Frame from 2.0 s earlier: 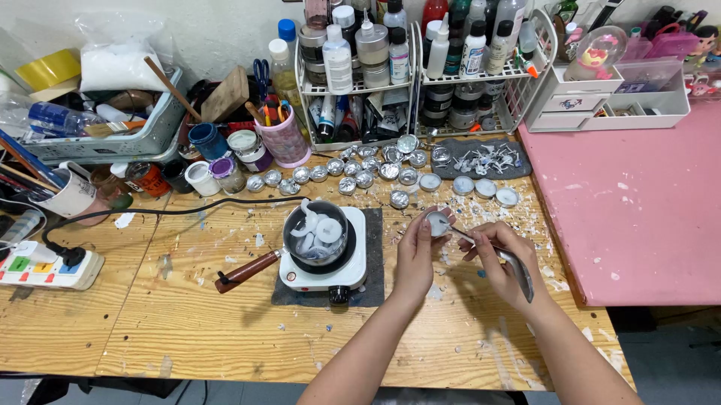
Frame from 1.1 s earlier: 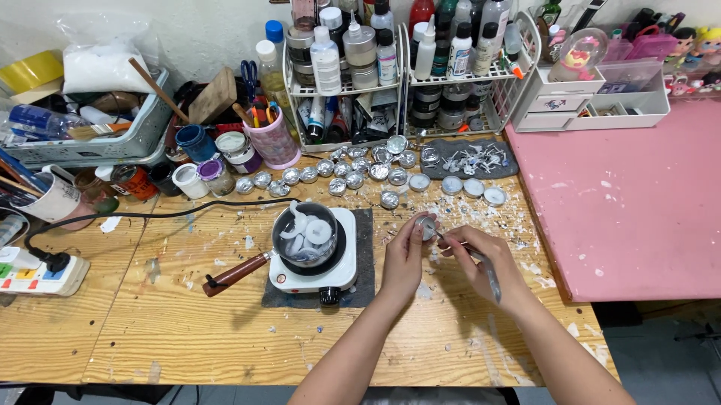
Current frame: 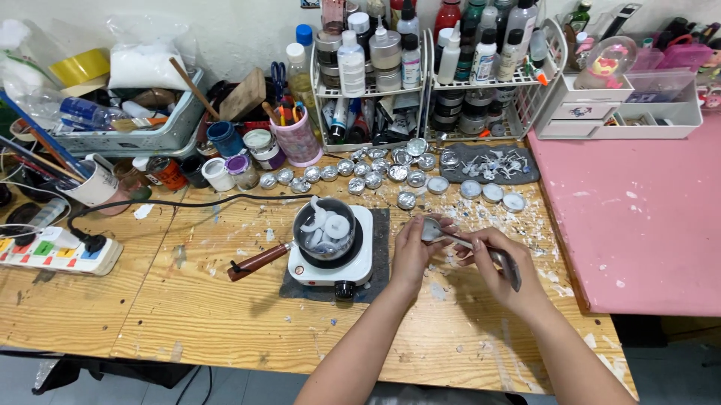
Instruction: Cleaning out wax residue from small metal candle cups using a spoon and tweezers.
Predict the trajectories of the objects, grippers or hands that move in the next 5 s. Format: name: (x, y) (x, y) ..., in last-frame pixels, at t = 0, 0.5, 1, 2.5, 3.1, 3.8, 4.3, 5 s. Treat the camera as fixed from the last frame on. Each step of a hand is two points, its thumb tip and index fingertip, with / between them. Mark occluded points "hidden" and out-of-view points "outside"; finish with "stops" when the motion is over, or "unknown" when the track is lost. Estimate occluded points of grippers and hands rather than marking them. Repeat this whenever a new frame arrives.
metal spoon: (482, 249) (461, 267) (485, 243) (485, 244) (480, 253) (498, 254) (484, 254) (495, 243)
right hand: (472, 243)/(465, 240) (454, 262)/(452, 250) (471, 239)/(472, 243) (480, 231)/(476, 240) (469, 250)/(464, 244) (492, 243)/(486, 249) (471, 248)/(465, 246) (474, 235)/(475, 244)

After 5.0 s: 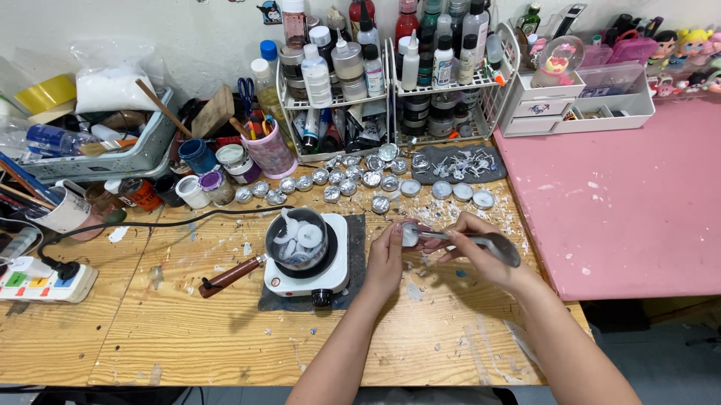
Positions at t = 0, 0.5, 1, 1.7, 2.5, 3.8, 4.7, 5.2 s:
metal spoon: (470, 240) (464, 236) (452, 238) (465, 239) (474, 239) (484, 238) (472, 260) (462, 271)
tealight cup with white wax: (409, 234) (405, 230) (394, 226) (408, 233) (408, 243) (418, 247) (411, 238) (412, 235)
left hand: (399, 226)/(416, 224) (393, 221)/(411, 221) (385, 219)/(397, 216) (398, 225)/(413, 226) (395, 225)/(417, 239) (408, 233)/(424, 241) (405, 228)/(415, 240) (405, 228)/(415, 228)
right hand: (450, 233)/(452, 242) (450, 229)/(447, 237) (446, 238)/(440, 231) (454, 229)/(442, 231) (447, 233)/(434, 241) (460, 230)/(445, 237) (444, 248)/(433, 242) (437, 252)/(429, 245)

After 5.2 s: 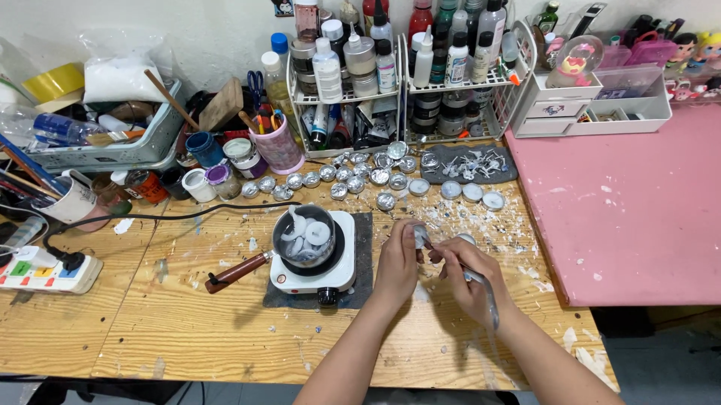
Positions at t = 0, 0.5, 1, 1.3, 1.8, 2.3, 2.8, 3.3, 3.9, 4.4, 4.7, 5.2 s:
metal spoon: (470, 275) (470, 269) (485, 239) (492, 232) (491, 246) (477, 260) (486, 241) (486, 242) (484, 247) (487, 254) (471, 289) (471, 286)
left hand: (412, 229)/(422, 230) (408, 225)/(428, 220) (414, 231)/(432, 228) (411, 230)/(430, 233) (412, 227)/(434, 217) (406, 229)/(430, 235) (408, 233)/(429, 243) stops
right hand: (444, 254)/(437, 247) (443, 249)/(436, 240) (455, 233)/(442, 236) (467, 225)/(451, 233) (461, 240)/(464, 238) (445, 248)/(441, 245) (454, 233)/(455, 245) (467, 230)/(457, 242) (465, 235)/(452, 239) (463, 240)/(445, 247) (442, 265)/(441, 268) (444, 268)/(439, 264)

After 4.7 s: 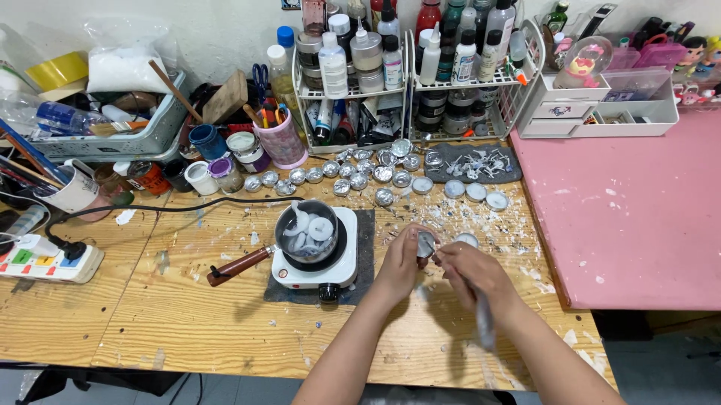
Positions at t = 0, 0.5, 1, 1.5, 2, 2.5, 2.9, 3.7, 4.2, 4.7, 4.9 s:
metal spoon: (471, 286) (472, 283) (475, 276) (491, 259) (492, 247) (479, 256) (468, 257) (461, 285) (481, 247) (481, 236) (479, 237)
tealight cup with white wax: (425, 244) (422, 241) (418, 241) (424, 256) (426, 237) (423, 232) (412, 227) (411, 242) (412, 246) (416, 248) (418, 247)
left hand: (414, 231)/(434, 242) (409, 227)/(432, 240) (405, 224)/(430, 240) (415, 236)/(433, 255) (412, 228)/(438, 223) (410, 226)/(421, 209) (401, 229)/(415, 213) (398, 224)/(418, 244) (403, 227)/(421, 251) stops
right hand: (443, 261)/(441, 264) (445, 264)/(440, 260) (443, 261)/(445, 252) (453, 256)/(449, 256) (460, 238)/(453, 242) (453, 242)/(450, 247) (452, 246)/(444, 237) (441, 273)/(424, 261) (456, 246)/(443, 245) (461, 236)/(453, 241) (461, 237)/(450, 240)

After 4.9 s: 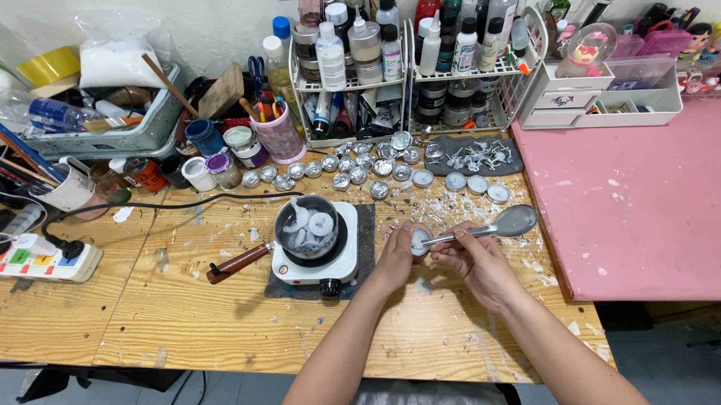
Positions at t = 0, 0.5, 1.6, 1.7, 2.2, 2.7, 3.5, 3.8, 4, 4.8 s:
metal spoon: (480, 231) (476, 239) (477, 241) (477, 241) (485, 258) (483, 249) (516, 244) (516, 257) (487, 259) (486, 258)
tealight cup with white wax: (419, 242) (419, 243) (417, 239) (416, 239) (417, 238) (413, 238) (435, 244) (423, 242) (422, 240) (416, 239)
left hand: (406, 222)/(427, 246) (407, 223)/(428, 245) (404, 221)/(428, 242) (402, 222)/(427, 240) (400, 226)/(427, 238) (398, 223)/(424, 239) (417, 234)/(448, 240) (409, 228)/(435, 240) (404, 227)/(430, 236) (400, 226)/(426, 237)
right hand: (462, 230)/(451, 235) (460, 236)/(448, 241) (461, 237)/(451, 240) (461, 237)/(450, 241) (459, 251)/(451, 247) (460, 239)/(450, 243) (495, 233)/(489, 235) (487, 244)/(479, 244) (461, 249)/(457, 252) (464, 244)/(453, 249)

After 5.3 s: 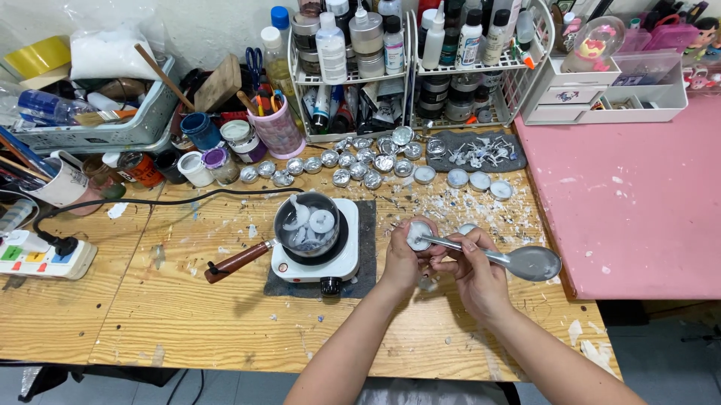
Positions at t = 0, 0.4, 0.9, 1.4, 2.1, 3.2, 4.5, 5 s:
metal spoon: (490, 254) (489, 252) (492, 251) (528, 246) (530, 230) (512, 253) (490, 244) (492, 247)
tealight cup with white wax: (419, 235) (418, 235) (418, 233) (422, 227) (423, 234) (421, 232) (437, 235) (435, 235)
left hand: (402, 220)/(431, 234) (404, 220)/(431, 235) (403, 219)/(431, 232) (405, 213)/(430, 216) (427, 238)/(434, 225) (426, 233)/(434, 220) (447, 249)/(441, 220) (425, 230)/(443, 226)
right hand: (469, 241)/(460, 247) (469, 239)/(460, 244) (467, 238)/(456, 241) (513, 222)/(495, 228) (506, 212)/(501, 207) (484, 239)/(478, 238) (448, 242)/(475, 250) (451, 241)/(479, 251)

